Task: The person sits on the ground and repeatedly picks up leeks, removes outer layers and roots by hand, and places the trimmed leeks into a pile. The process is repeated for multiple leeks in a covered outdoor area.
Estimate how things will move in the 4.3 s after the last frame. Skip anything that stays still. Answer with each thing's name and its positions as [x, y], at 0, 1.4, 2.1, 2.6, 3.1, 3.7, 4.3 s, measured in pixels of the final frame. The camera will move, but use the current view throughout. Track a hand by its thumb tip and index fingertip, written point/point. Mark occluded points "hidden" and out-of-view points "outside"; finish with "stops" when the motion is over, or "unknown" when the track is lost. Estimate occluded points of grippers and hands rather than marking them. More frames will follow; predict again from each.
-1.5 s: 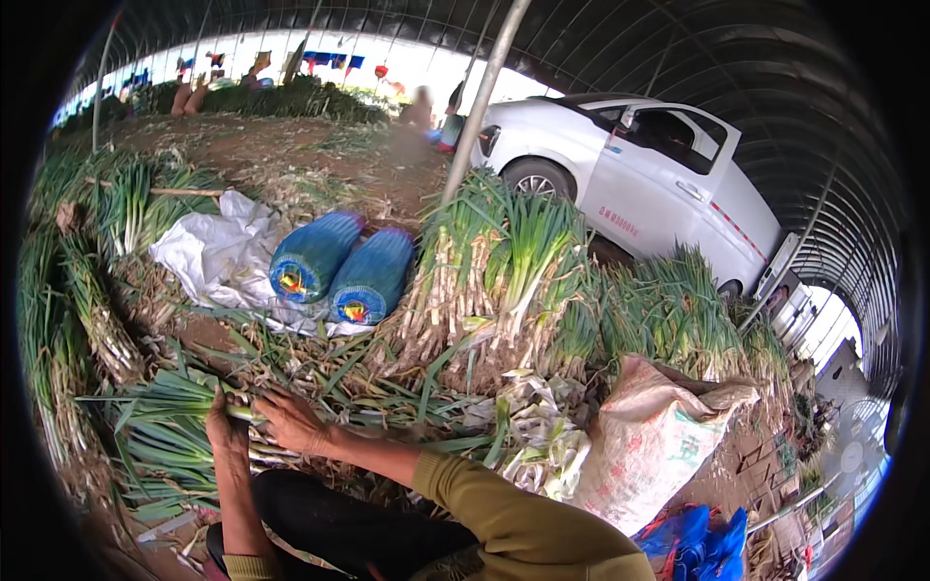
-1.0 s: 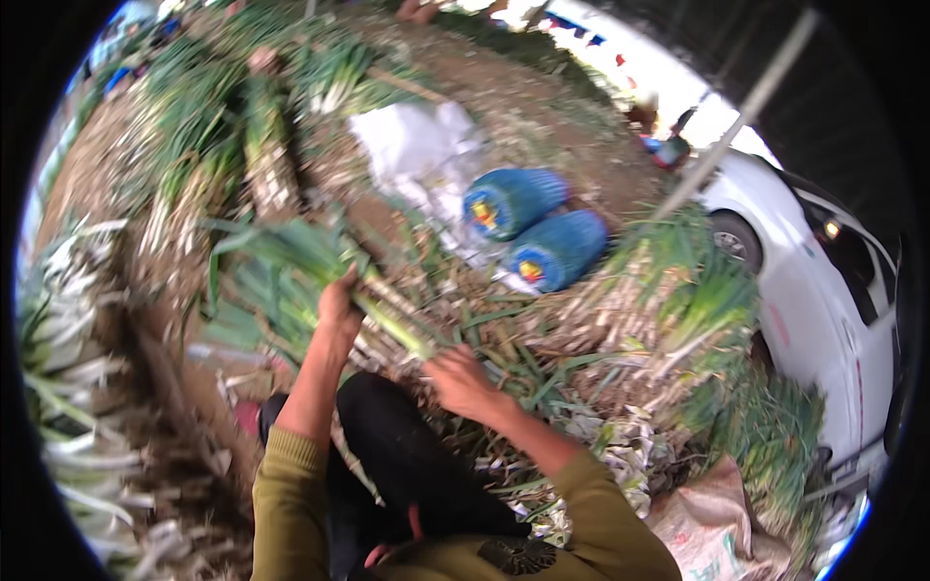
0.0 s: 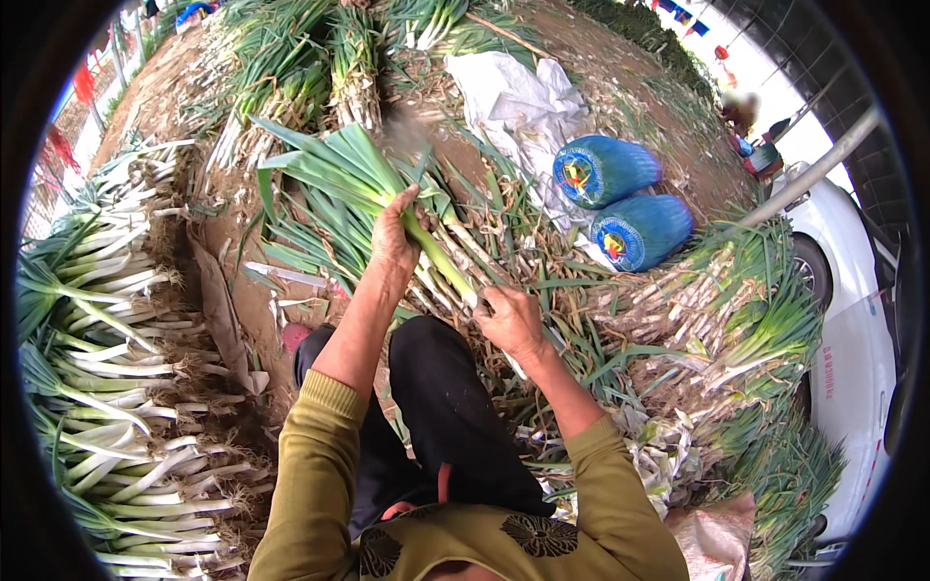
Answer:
leek with curved white stalk: [403, 216] [392, 205] [378, 217] [397, 216] [347, 218] [306, 369] [300, 335]
large leek with fanned leaves: hidden hidden hidden hidden hidden [430, 259] [457, 266]
left hand: [413, 189]/[415, 194] [387, 158]/[389, 172] [376, 183]/[378, 197] [409, 180]/[410, 188] [323, 165]/[335, 171] [297, 347]/[301, 357] [356, 290]/[354, 296]
right hand: [482, 303]/[490, 299] [601, 458]/[600, 449] [490, 295]/[482, 288] [545, 322]/[535, 307] [516, 352]/[518, 336] [478, 316]/[483, 304] [507, 354]/[510, 347]

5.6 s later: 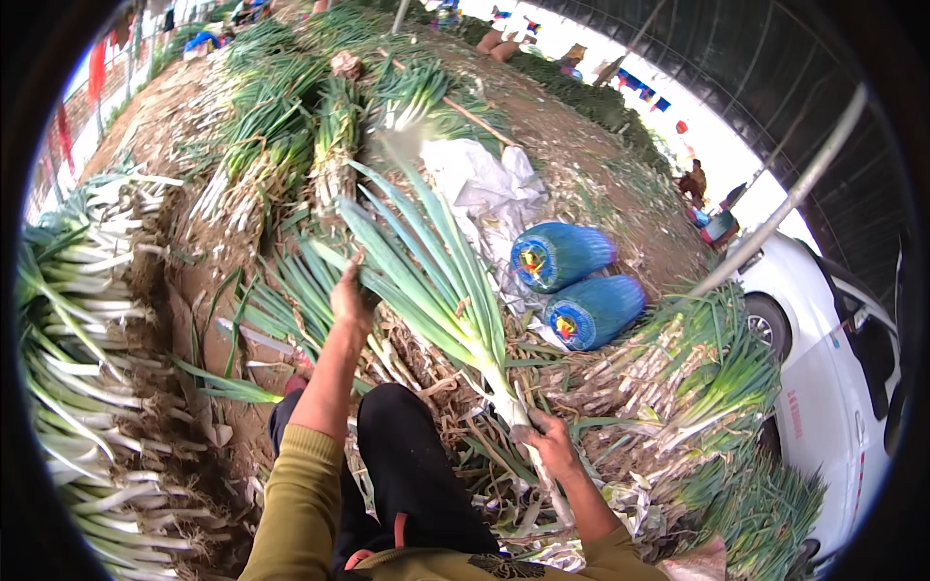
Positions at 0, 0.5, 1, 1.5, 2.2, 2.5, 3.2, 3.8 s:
large leek with fanned leaves: [480, 356] [486, 369] [495, 389] [493, 372] [475, 358] [436, 332] [431, 314] [413, 312]
left hand: [363, 261]/[379, 266] [483, 336]/[489, 336] [504, 357]/[505, 340] [501, 356]/[502, 354] [487, 334]/[490, 328] [435, 306]/[441, 301] [427, 287]/[434, 286] [406, 278]/[415, 275]
right hand: [516, 428]/[515, 417] [508, 417]/[511, 402] [516, 424]/[516, 425] [515, 359]/[516, 352] [558, 395]/[563, 383] [457, 365]/[464, 354] [469, 392]/[463, 376] [442, 344]/[447, 333]

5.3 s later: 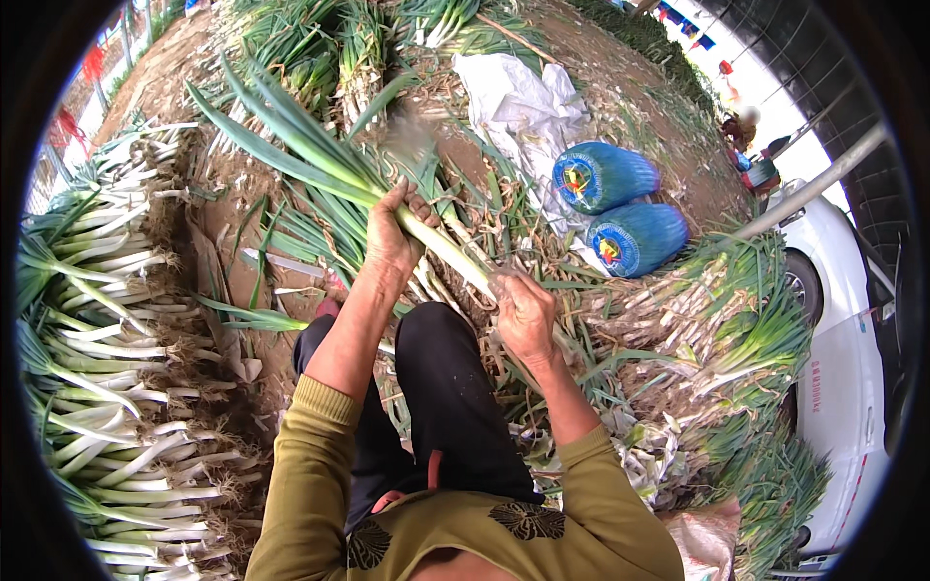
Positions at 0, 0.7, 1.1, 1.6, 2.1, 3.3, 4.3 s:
large leek with fanned leaves: [395, 212] [401, 203] [406, 218] [405, 214] [434, 237] [424, 216] [291, 350]
left hand: [401, 179]/[412, 183] [391, 161]/[424, 154] [394, 169]/[418, 170] [390, 170]/[412, 174] [437, 207]/[441, 204] [426, 177]/[429, 178] [271, 333]/[274, 337]
right hand: [502, 287]/[498, 271] [534, 270]/[521, 268] [563, 372]/[561, 368] [569, 392]/[553, 387] [621, 361]/[624, 340] [551, 359]/[530, 327] [487, 295]/[494, 281]

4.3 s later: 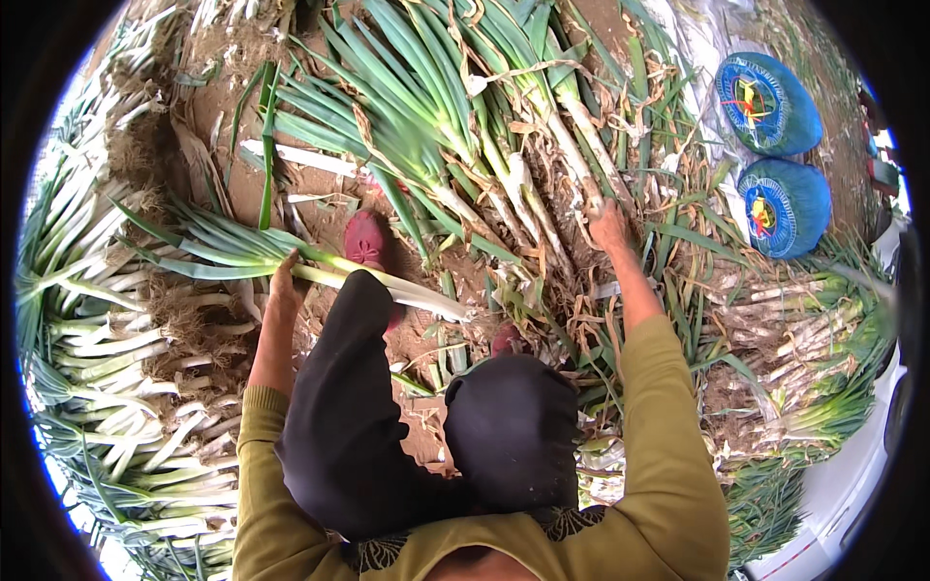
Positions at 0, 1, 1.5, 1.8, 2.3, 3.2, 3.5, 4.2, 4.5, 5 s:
long leek with drooping leaf: [545, 109] [765, 301] [704, 343] [704, 354] [702, 422] [696, 401] [674, 294] [739, 383] [701, 313] [689, 327]
left hand: [292, 250]/[297, 252] [753, 394]/[734, 359] [759, 341]/[755, 306] [754, 320]/[752, 274] [734, 418]/[754, 378] [742, 361]/[775, 315] [699, 218]/[710, 214] [774, 355]/[789, 300] [747, 316]/[767, 292] [765, 301]/[772, 266]
right hand: [597, 218]/[610, 198] [708, 482]/[717, 448] [709, 365]/[716, 336] [673, 354]/[675, 355] [888, 371]/[870, 288] [672, 367]/[664, 367] [720, 395]/[730, 375] [715, 442]/[719, 405] [731, 312]/[724, 305] [680, 359]/[704, 345]

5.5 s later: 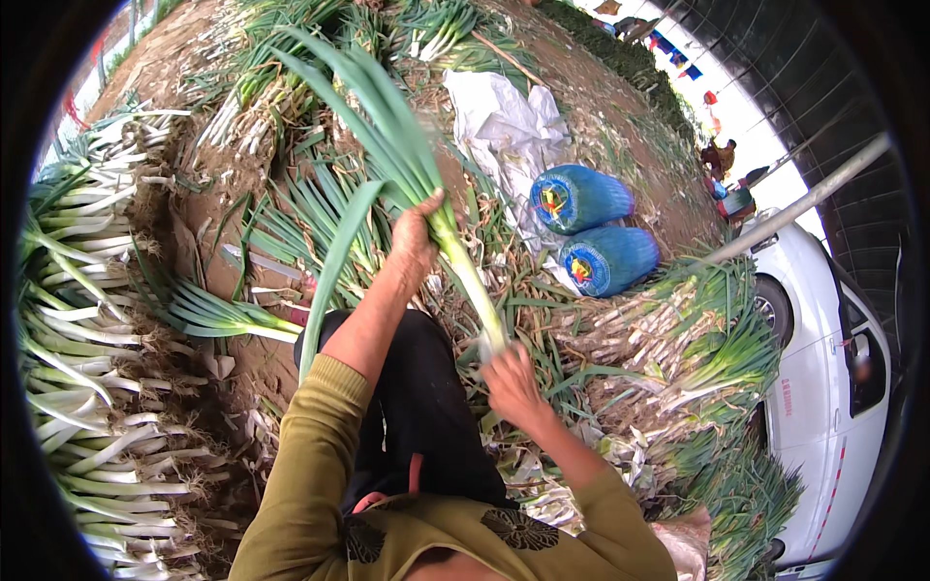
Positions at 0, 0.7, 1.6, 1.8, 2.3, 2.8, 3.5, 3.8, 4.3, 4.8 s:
long leek with drooping leaf: [443, 232] [431, 227] [417, 212] [428, 228] [410, 246] [283, 145] [280, 347] [277, 348] [262, 319] [262, 319]
thick leek with broad leaves: hidden hidden hidden hidden hidden hidden [428, 210] [424, 194] [450, 227] [444, 211]
left hand: [440, 192]/[446, 193] [416, 181]/[426, 186] [378, 154]/[399, 153] [438, 210]/[439, 216] [414, 207]/[409, 219] [290, 97]/[285, 106] [287, 344]/[285, 356] [288, 349]/[277, 355] [394, 284]/[389, 279] [384, 330]/[383, 315]
right hand: [495, 379]/[488, 371] [486, 335]/[495, 322] [515, 379]/[507, 353] [504, 347]/[505, 331] [512, 432]/[512, 431] [528, 419]/[524, 409] [467, 292]/[473, 279] [455, 293]/[454, 295] [492, 353]/[490, 347] [444, 306]/[452, 292]

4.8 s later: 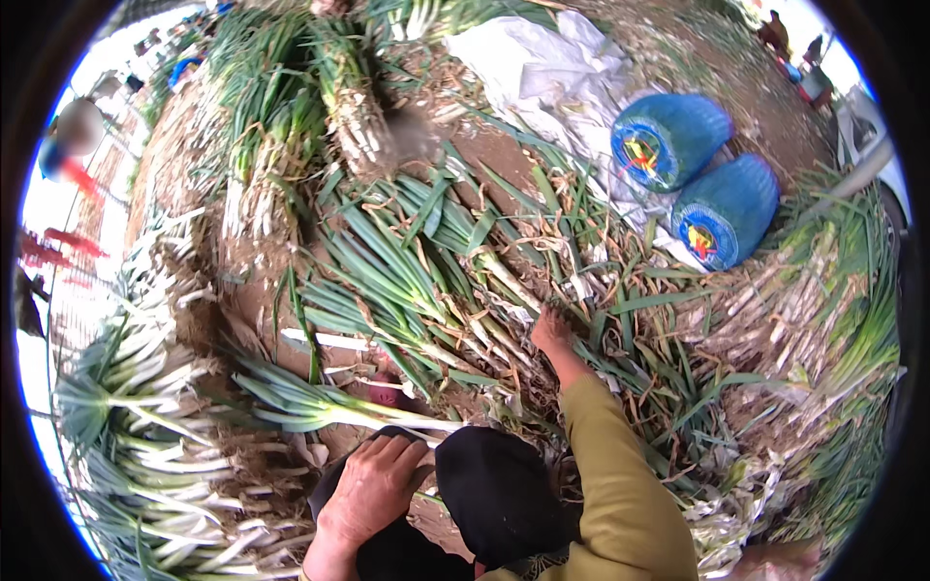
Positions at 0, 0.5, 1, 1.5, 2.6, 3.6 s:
thick leek with broad leaves: [482, 254] [602, 376] hidden [559, 542] [402, 532] [459, 504]
left hand: [430, 472]/[424, 455] [452, 458]/[448, 441] [556, 365]/[540, 364] [528, 334]/[538, 312] [454, 297]/[469, 289] [447, 310]/[455, 300]
right hand: [540, 327]/[546, 304] [638, 437]/[646, 426] [648, 511]/[649, 484] [560, 382]/[564, 370] [533, 430]/[515, 425] [512, 391]/[525, 374]

